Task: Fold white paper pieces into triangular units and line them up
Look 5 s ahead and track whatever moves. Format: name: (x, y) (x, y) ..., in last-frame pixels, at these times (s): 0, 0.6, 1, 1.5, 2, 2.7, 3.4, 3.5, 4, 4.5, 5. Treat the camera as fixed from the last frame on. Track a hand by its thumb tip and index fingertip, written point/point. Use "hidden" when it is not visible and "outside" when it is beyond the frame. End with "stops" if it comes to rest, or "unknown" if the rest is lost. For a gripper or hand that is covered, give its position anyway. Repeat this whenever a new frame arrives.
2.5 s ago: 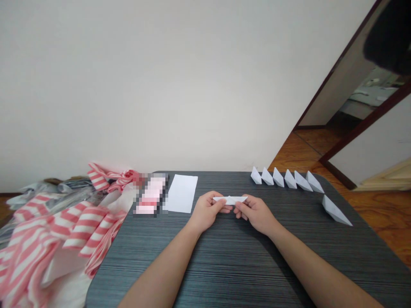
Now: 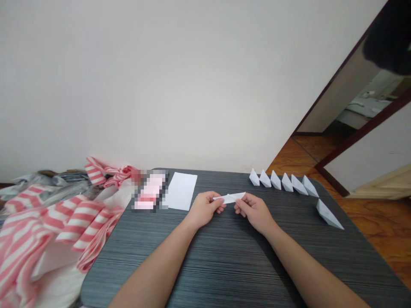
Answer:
left hand: (224, 199)/(225, 203) (223, 198)/(226, 205) (225, 201)/(226, 202) (226, 202)/(227, 203) (227, 203)/(227, 205) (227, 203)/(231, 206) (225, 204)/(227, 211) (225, 204)/(227, 211) (226, 204)/(229, 210) stops

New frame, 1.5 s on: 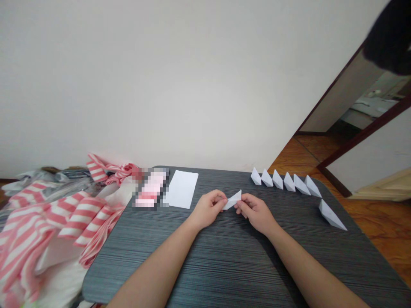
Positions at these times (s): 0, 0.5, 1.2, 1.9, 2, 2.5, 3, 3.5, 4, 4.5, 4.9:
left hand: (227, 200)/(228, 202) (228, 202)/(228, 204) (228, 202)/(232, 205) (226, 203)/(228, 210) (225, 203)/(228, 210) (227, 203)/(230, 208) (227, 203)/(230, 207) (228, 205)/(231, 208) (228, 205)/(229, 208) (224, 199)/(229, 198) (227, 203)/(233, 204)
right hand: (239, 203)/(236, 205) (239, 203)/(236, 205) (239, 204)/(237, 208) (237, 206)/(236, 204) (237, 205)/(235, 204) (238, 203)/(233, 204) (236, 203)/(231, 204) (236, 205)/(232, 206) (236, 205)/(231, 205) (236, 204)/(232, 201) (242, 203)/(236, 189)

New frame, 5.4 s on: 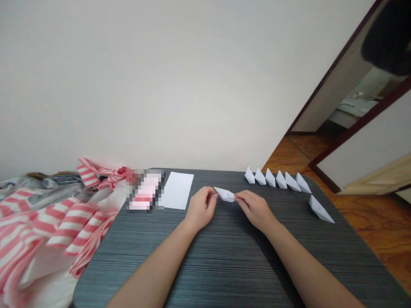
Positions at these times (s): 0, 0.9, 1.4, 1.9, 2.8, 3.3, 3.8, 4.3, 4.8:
white folded paper boat: (225, 195) (305, 204) (305, 205) stops
left hand: (216, 196)/(216, 196) (222, 203)/(220, 206) (222, 203)/(220, 207) (220, 201)/(220, 205) (196, 190)/(188, 188) (191, 190)/(185, 189) (195, 191)/(188, 190) (194, 191)/(189, 192) (193, 189)/(188, 193)
right hand: (238, 201)/(232, 199) (315, 221)/(313, 218) (314, 220)/(314, 218) (307, 221)/(304, 214) (227, 207)/(224, 189) unknown

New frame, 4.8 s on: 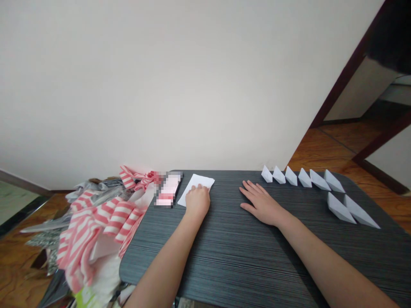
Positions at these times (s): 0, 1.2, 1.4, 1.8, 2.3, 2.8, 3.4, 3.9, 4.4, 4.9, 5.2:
white paper sheet: (196, 189) (236, 194) (238, 196) (238, 197) (238, 201) (237, 198) (241, 196) (241, 195) (241, 199) (243, 205) (243, 205)
left hand: (209, 189)/(205, 193) (225, 187)/(230, 191) (225, 190)/(229, 196) (226, 194)/(231, 191) (222, 188)/(226, 183) (228, 193)/(227, 183) (230, 194)/(233, 195) (230, 194)/(234, 196) (231, 196)/(234, 200) (233, 198)/(233, 204) (233, 198)/(234, 204)
right hand: (243, 205)/(240, 189) (250, 195)/(250, 198) (252, 193)/(255, 197) (252, 195)/(248, 193) (256, 196)/(246, 195) (249, 198)/(246, 197) (251, 197)/(249, 190) (251, 195)/(250, 190) (253, 196)/(249, 191) (251, 196)/(249, 199) (251, 196)/(249, 201)

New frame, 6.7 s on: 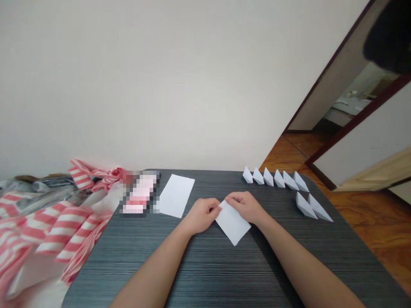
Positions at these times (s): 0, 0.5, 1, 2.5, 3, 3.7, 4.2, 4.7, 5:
white paper sheet: (232, 222) (224, 207) (221, 201) (221, 205) (221, 201) (220, 206) (220, 209) (222, 212) (221, 217)
left hand: (221, 208)/(221, 214) (213, 195)/(215, 199) (208, 190)/(209, 191) (212, 196)/(218, 198) (215, 197)/(217, 196) (217, 200)/(218, 201) (219, 201)/(221, 205) (221, 203)/(222, 208) (221, 204)/(223, 209)

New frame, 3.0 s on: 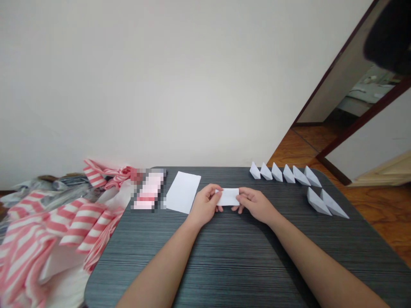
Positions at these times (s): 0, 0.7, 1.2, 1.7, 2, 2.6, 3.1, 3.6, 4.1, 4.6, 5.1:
white paper sheet: (228, 197) (227, 202) (227, 205) (229, 208) (228, 213) (229, 203) (228, 201) (225, 196) (224, 199) (229, 202) (229, 204)
left hand: (222, 193)/(223, 192) (223, 195)/(225, 197) (225, 197)/(228, 200) (228, 199)/(229, 204) (228, 200)/(230, 205) (221, 193)/(223, 198) (220, 191)/(222, 197) (220, 190)/(222, 194) (220, 191)/(222, 195) (225, 194)/(226, 198) (225, 196)/(228, 200)
right hand: (237, 197)/(232, 196) (236, 201)/(231, 199) (235, 200)/(232, 203) (235, 200)/(234, 206) (233, 201)/(231, 208) (238, 195)/(238, 204) (238, 195)/(238, 204) (239, 195)/(233, 190) (237, 203)/(233, 199) (238, 196)/(236, 199) (237, 197)/(236, 201)

